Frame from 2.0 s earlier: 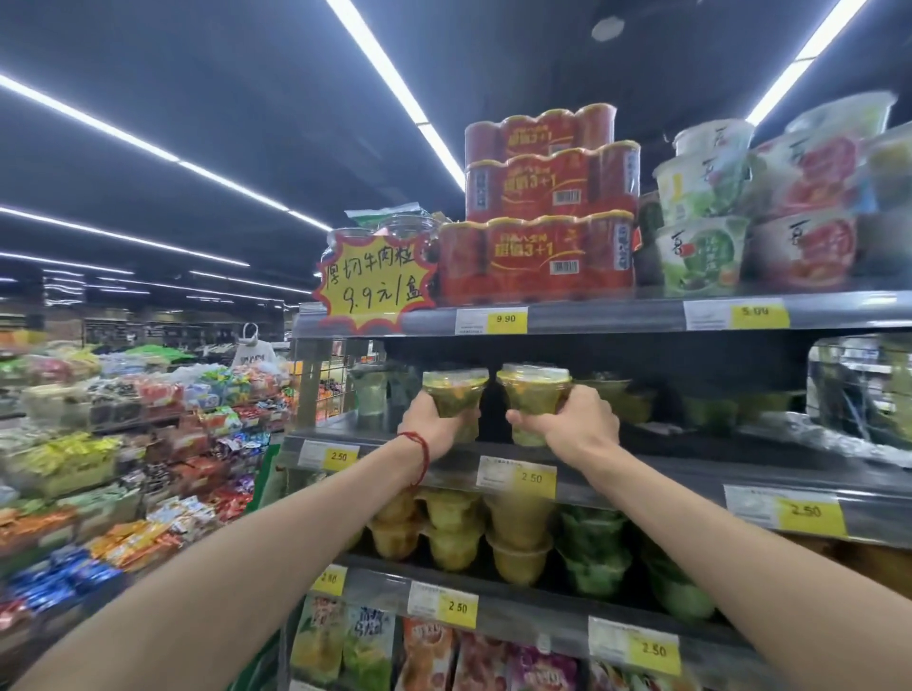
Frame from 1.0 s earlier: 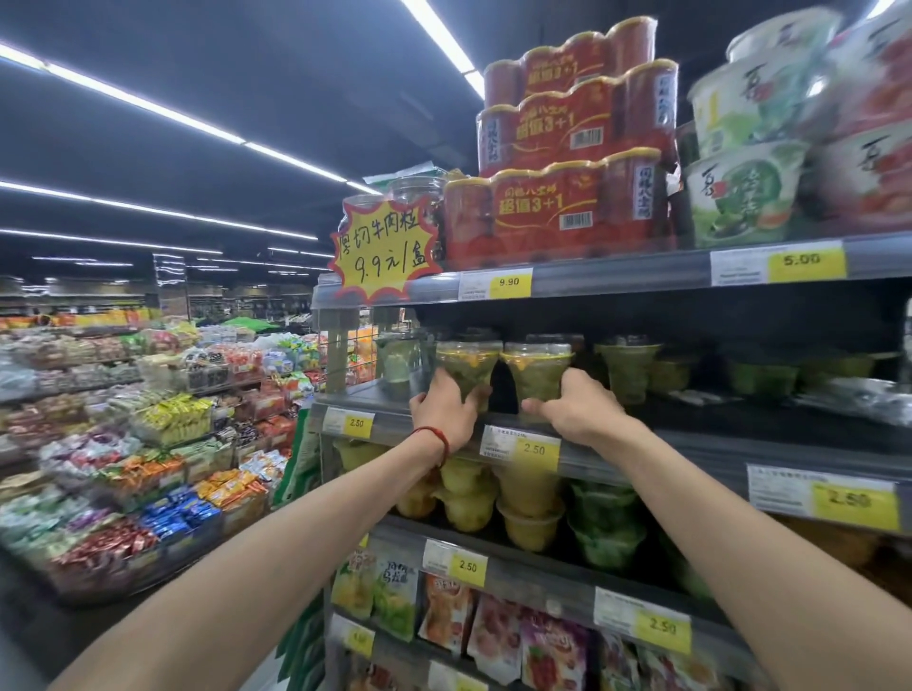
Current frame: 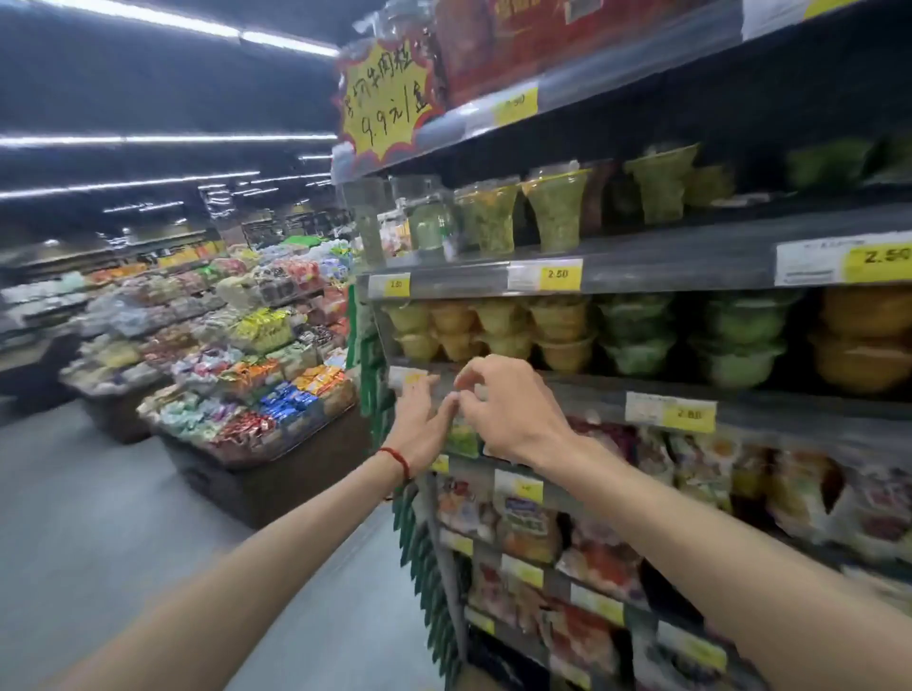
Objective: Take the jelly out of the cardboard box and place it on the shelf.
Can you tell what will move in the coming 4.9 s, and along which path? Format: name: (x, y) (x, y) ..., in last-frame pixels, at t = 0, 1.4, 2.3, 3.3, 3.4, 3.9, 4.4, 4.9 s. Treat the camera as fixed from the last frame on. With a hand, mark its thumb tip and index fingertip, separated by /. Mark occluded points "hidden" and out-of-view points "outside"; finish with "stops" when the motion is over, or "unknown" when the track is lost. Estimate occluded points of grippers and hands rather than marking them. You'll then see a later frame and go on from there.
yellow-green fruit jelly cup: hidden outside outside outside outside (487, 617) (540, 444) (580, 256)
yellow-green fruit jelly cup: hidden outside outside outside outside (563, 658) (654, 492) (700, 261)
left hand: (461, 386)/(446, 388) outside outside outside outside (506, 637)/(465, 579) (571, 470)/(523, 425) (605, 265)/(581, 242)
right hand: (463, 392)/(457, 388) outside outside outside outside outside/(555, 642) (592, 517)/(636, 464) (646, 279)/(694, 263)

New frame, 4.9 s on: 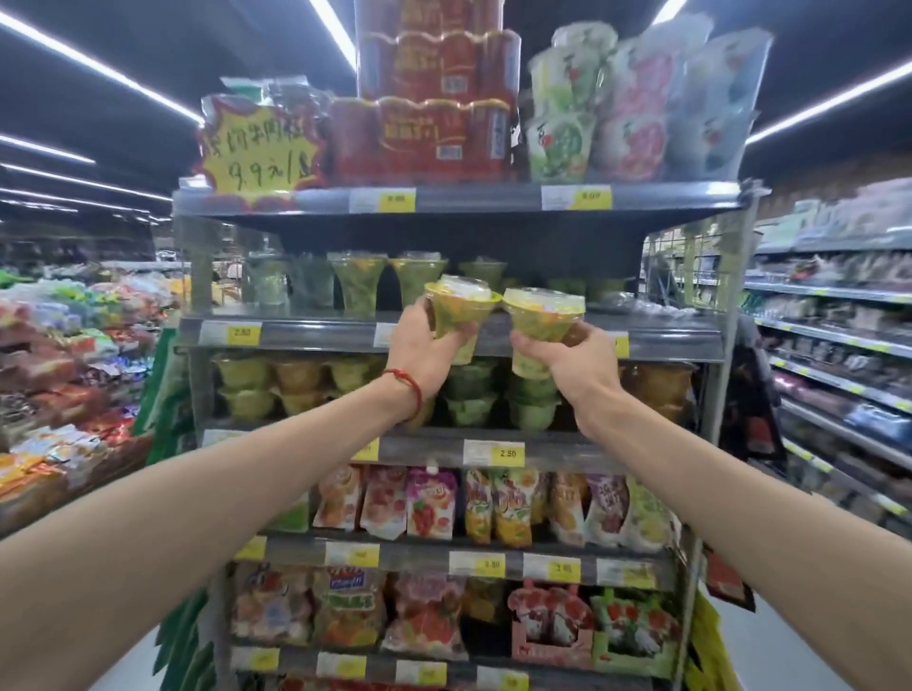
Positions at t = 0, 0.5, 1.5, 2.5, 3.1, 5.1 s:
yellow-green fruit jelly cup: (460, 315) (488, 271) (488, 283) stops
yellow-green fruit jelly cup: (540, 326) (555, 268) (552, 283) stops
left hand: (479, 323)/(458, 306) (508, 277)/(487, 265) (506, 282)/(464, 276) (471, 326)/(453, 305) (165, 669)/(176, 664) outside
right hand: (508, 335)/(531, 329) (527, 270)/(550, 271) (537, 284)/(568, 297) (521, 349)/(502, 330) (225, 644)/(203, 653) outside

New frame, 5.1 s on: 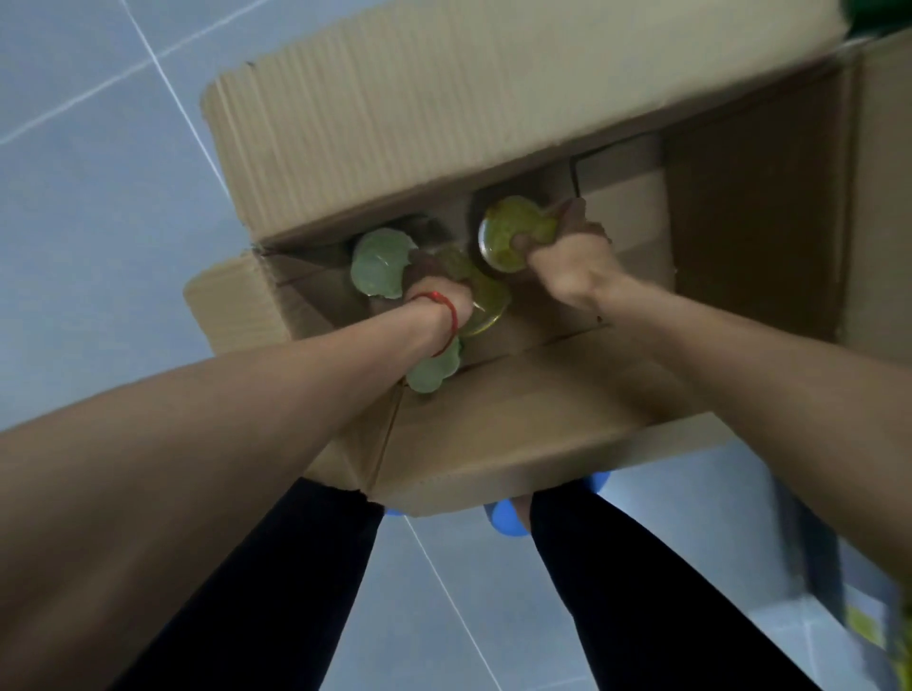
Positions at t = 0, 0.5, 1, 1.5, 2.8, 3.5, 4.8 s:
yellow jelly cup: (475, 295) (486, 366) (545, 667) hidden hidden hidden hidden
yellow jelly cup: (516, 232) (591, 325) (755, 687) hidden hidden hidden hidden
left hand: (458, 282)/(415, 259) (498, 343)/(410, 294) (587, 673)/(388, 446) unknown
right hand: (512, 234)/(549, 224) (590, 401)/(629, 355) outside unknown

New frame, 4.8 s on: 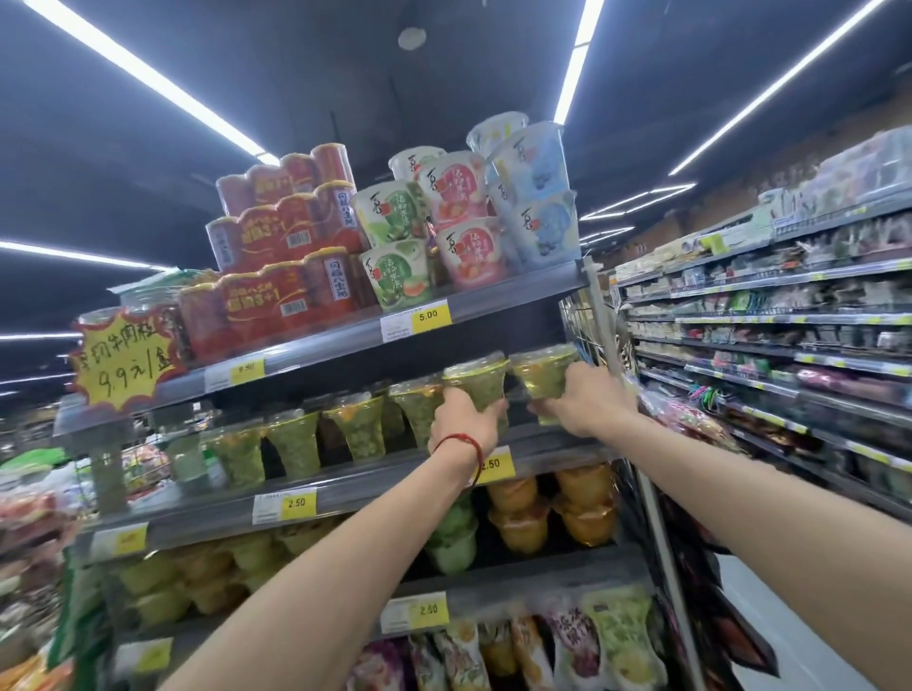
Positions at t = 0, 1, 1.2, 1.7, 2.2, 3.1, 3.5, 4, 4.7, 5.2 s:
left hand: (505, 397)/(467, 404) (513, 403)/(442, 391) (503, 405)/(450, 394) (502, 443)/(461, 409) (264, 662)/(286, 618) outside outside outside outside outside
right hand: (525, 403)/(565, 399) (562, 404)/(588, 377) (554, 408)/(589, 381) (533, 429)/(580, 394) (299, 658)/(315, 616) outside outside outside outside outside

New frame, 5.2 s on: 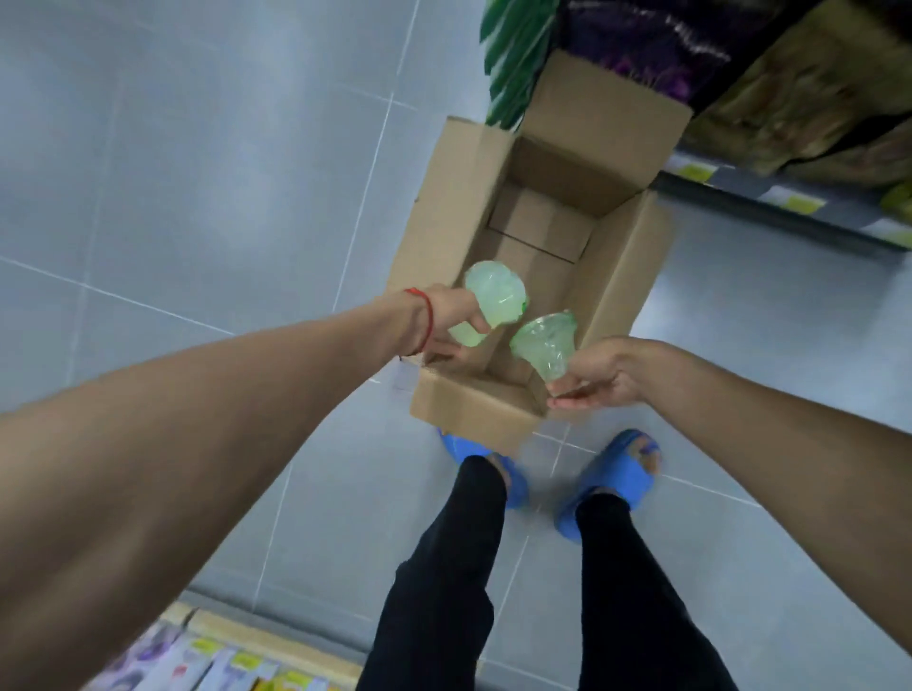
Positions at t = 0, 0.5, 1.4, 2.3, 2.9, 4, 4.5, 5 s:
pale green jelly cup: (489, 299) (716, 285) hidden hidden hidden hidden hidden hidden
pale green jelly cup: (546, 345) (817, 353) hidden hidden hidden hidden hidden hidden
left hand: (485, 332)/(472, 320) (675, 400)/(714, 322) unknown
right hand: (552, 398)/(545, 389) (766, 453)/(733, 369) unknown

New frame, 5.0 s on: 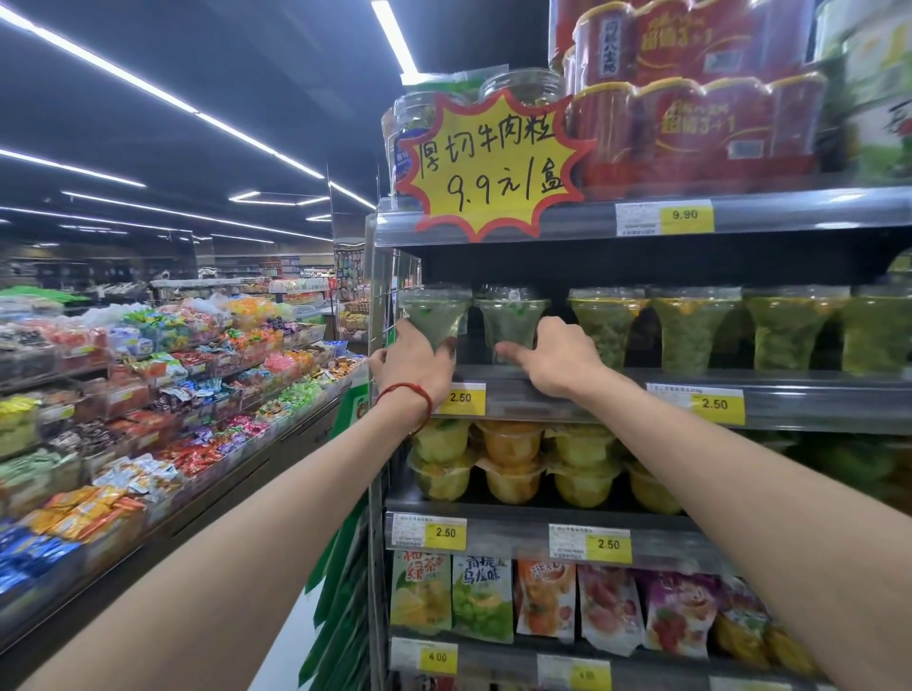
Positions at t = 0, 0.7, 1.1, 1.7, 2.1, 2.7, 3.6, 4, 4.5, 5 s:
yellow-green fruit jelly cup: (791, 329) (791, 329) (791, 329) (791, 329) (791, 329) (791, 329) (791, 329) (796, 322) (805, 325) (863, 329)
yellow-green fruit jelly cup: (875, 329) (875, 329) (875, 329) (875, 329) (875, 329) (875, 329) (875, 329) (891, 323) outside outside
left hand: (448, 335)/(418, 331) (459, 337)/(400, 321) (601, 341)/(570, 330) (631, 333)/(574, 337) (636, 336)/(581, 340) (620, 339)/(585, 348) (839, 342)/(776, 317) (813, 334)/(765, 348) (828, 353)/(753, 315) outside
right hand: (496, 341)/(539, 358) (529, 359)/(547, 359) (693, 361)/(688, 350) (686, 337)/(715, 349) (680, 334)/(721, 344) (691, 340)/(723, 360) outside (897, 342)/outside outside outside

